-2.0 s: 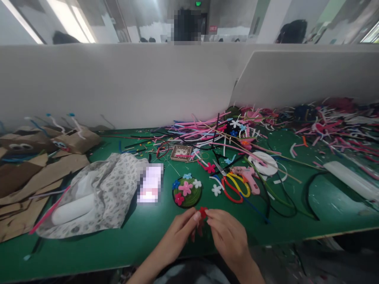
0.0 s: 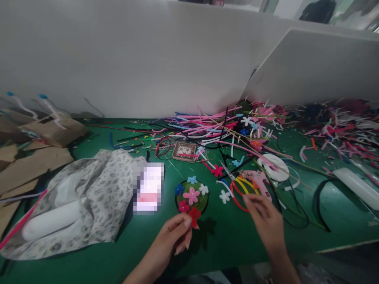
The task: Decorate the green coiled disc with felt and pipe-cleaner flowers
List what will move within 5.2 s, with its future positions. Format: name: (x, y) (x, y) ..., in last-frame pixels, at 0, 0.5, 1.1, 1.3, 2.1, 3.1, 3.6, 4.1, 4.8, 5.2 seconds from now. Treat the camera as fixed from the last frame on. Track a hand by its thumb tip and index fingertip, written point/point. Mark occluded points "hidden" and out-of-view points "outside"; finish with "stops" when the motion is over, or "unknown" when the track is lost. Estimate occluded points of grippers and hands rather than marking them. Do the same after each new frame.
red flower: (194, 217) (201, 211) (211, 191) (210, 190) (211, 187) (214, 191) (214, 191) (216, 209) (214, 222) (211, 213)
pink hot glue gun: (256, 181) (254, 178) (239, 195) (237, 195) (238, 194) (243, 195) (243, 196) (255, 190) (256, 193) (256, 193)
left hand: (193, 217)/(193, 231) (198, 210)/(201, 226) (208, 192)/(208, 204) (209, 190)/(209, 201) (212, 190)/(213, 199) (215, 194)/(216, 204) (215, 194)/(216, 203) (215, 210)/(215, 225) (212, 222)/(208, 243) (208, 214)/(208, 230)
right hand: (244, 201)/(245, 199) (251, 177)/(262, 177) (237, 197)/(246, 187) (232, 198)/(240, 186) (234, 200)/(244, 188) (241, 202)/(252, 192) (241, 204)/(254, 192) (256, 196)/(258, 194) (223, 218)/(225, 225) (220, 212)/(221, 220)

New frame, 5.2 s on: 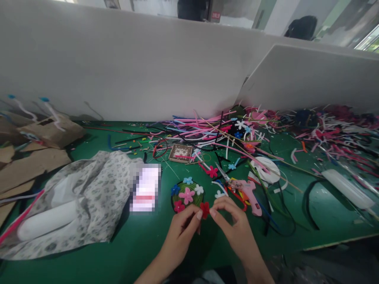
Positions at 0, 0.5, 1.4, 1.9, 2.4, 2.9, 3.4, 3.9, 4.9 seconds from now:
red flower: (205, 210) (203, 207) (206, 205) (206, 206) (233, 197) (225, 199) (219, 204) (204, 228) (221, 210)
left hand: (202, 211)/(201, 226) (202, 210)/(205, 224) (204, 209)/(206, 220) (205, 210)/(208, 220) (175, 195)/(186, 216) (184, 210)/(173, 230) (191, 234)/(178, 247) (186, 215)/(182, 219) (185, 205)/(183, 204)
right hand: (213, 209)/(214, 217) (210, 211)/(209, 217) (211, 210)/(210, 216) (212, 211)/(211, 216) (235, 202)/(236, 203) (228, 206)/(230, 206) (224, 209)/(225, 210) (214, 239)/(205, 238) (226, 214)/(226, 216)

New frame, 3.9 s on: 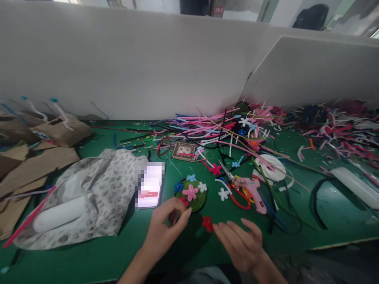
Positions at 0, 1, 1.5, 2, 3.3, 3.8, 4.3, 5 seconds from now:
red flower: (207, 224) (225, 206) (238, 194) hidden (217, 205) (259, 202) (248, 201) (213, 201)
green coiled disc with flowers: (191, 196) (191, 196) (191, 196) (191, 196) (205, 210) (239, 214) (228, 208) (201, 189)
left hand: (189, 211)/(185, 215) (189, 201)/(186, 201) (178, 196)/(176, 217) (170, 210)/(167, 194) (199, 229)/(197, 194) (175, 191)/(180, 174) (220, 236)/(221, 213) (193, 188)/(196, 185)
right hand: (217, 235)/(209, 234) (229, 211)/(229, 213) (242, 201)/(239, 199) unknown

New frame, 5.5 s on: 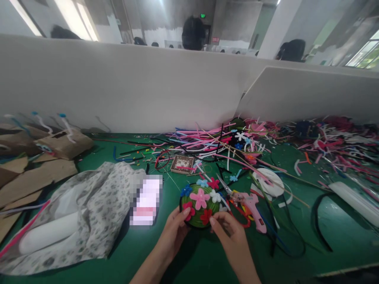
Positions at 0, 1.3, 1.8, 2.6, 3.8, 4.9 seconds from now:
red flower: (207, 216) (204, 220) (205, 222) (205, 213) (204, 217) (211, 223)
green coiled disc with flowers: (200, 206) (199, 208) (200, 209) (199, 202) (200, 203) (205, 215)
left hand: (192, 207)/(196, 201) (203, 222)/(192, 206) (204, 223)/(192, 206) (203, 215)/(192, 201) (206, 219)/(193, 199) (178, 221)/(172, 206)
right hand: (211, 218)/(211, 224) (208, 223)/(208, 230) (211, 227)/(210, 232) (209, 217)/(209, 221) (210, 221)/(219, 225) (218, 225)/(232, 235)

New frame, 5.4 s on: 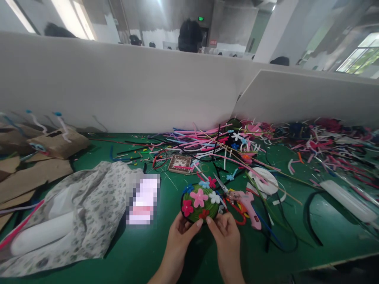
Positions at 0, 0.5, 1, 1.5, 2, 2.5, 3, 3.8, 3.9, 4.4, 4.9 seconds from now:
red flower: (204, 215) (202, 210) (198, 207) (197, 210) (194, 211) (193, 222) (193, 202) (191, 200) (188, 200) (191, 204) (201, 201)
green coiled disc with flowers: (200, 204) (198, 200) (194, 198) (193, 200) (189, 201) (188, 211) (189, 195) (191, 194) (188, 194) (189, 198) (199, 196)
pink hot glue gun: (245, 203) (245, 203) (245, 203) (245, 203) (245, 203) (245, 203) (245, 203) (245, 203) (245, 203) (243, 199) (234, 200)
left hand: (203, 219)/(196, 206) (198, 208)/(193, 203) (195, 207)/(190, 201) (195, 210)/(190, 203) (191, 213)/(186, 206) (188, 219)/(184, 212) (189, 201)/(186, 197) (193, 203)/(190, 199) (190, 204)/(186, 198) (192, 207)/(187, 200) (202, 202)/(196, 197)
right hand: (210, 217)/(223, 230) (206, 213)/(219, 225) (200, 211)/(216, 216) (199, 214)/(214, 220) (196, 214)/(211, 221) (195, 223)/(207, 235) (197, 207)/(210, 218) (193, 206)/(202, 215) (200, 213)/(207, 216) (239, 202)/(249, 203) (231, 206)/(242, 208)

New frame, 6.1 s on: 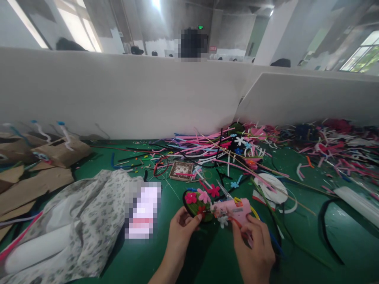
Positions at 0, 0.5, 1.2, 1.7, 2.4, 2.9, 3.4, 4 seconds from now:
red flower: (201, 211) (202, 209) (178, 215) (176, 213) (189, 216) (191, 220) (192, 216) (194, 215)
green coiled disc with flowers: (199, 205) (198, 204) (178, 209) (176, 205) (190, 209) (192, 212) (192, 210) (192, 209)
pink hot glue gun: (236, 211) (238, 211) (252, 196) stops
left hand: (204, 213)/(198, 208) (202, 212)/(196, 206) (174, 214)/(176, 209) (171, 210)/(173, 209) (186, 214)/(187, 214) (189, 219)/(190, 220) (191, 215)/(190, 217) (192, 215)/(189, 219)
right hand: (236, 221)/(242, 232) (238, 218)/(241, 228) (205, 176)/(205, 179) (180, 170)/(181, 165) (200, 214)/(197, 218) (201, 220)/(195, 220) (209, 225)/(201, 211) (208, 224)/(201, 211)

